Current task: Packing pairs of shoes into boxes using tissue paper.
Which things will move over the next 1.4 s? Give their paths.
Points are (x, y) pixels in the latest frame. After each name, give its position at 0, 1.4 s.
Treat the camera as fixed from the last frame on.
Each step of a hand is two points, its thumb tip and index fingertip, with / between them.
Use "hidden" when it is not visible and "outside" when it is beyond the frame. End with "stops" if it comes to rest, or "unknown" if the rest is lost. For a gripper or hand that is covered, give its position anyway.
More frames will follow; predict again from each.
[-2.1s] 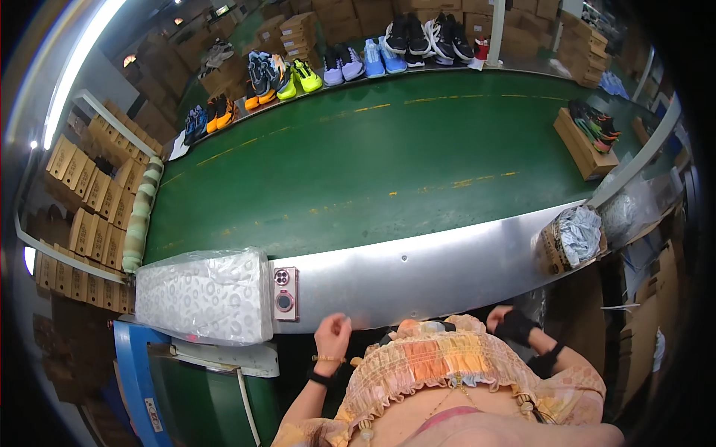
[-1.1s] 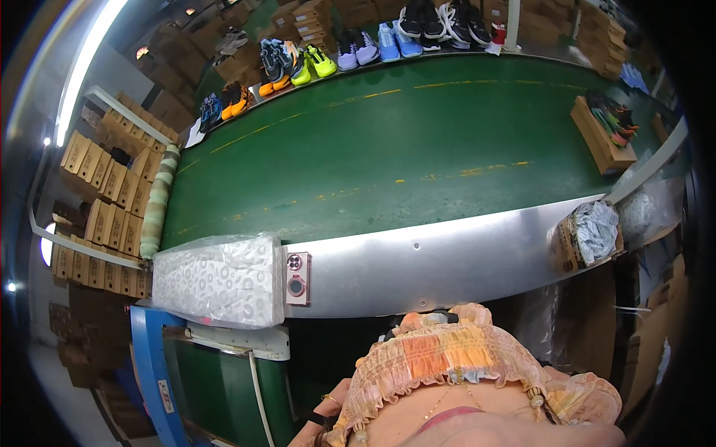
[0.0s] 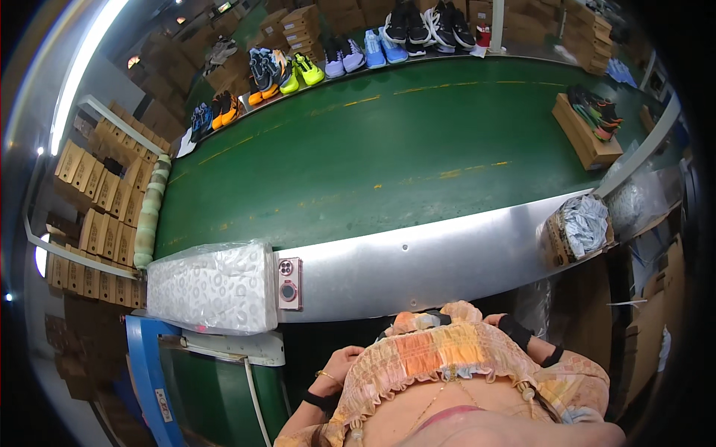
left hand: (370, 357)/(370, 353) (402, 331)/(399, 311)

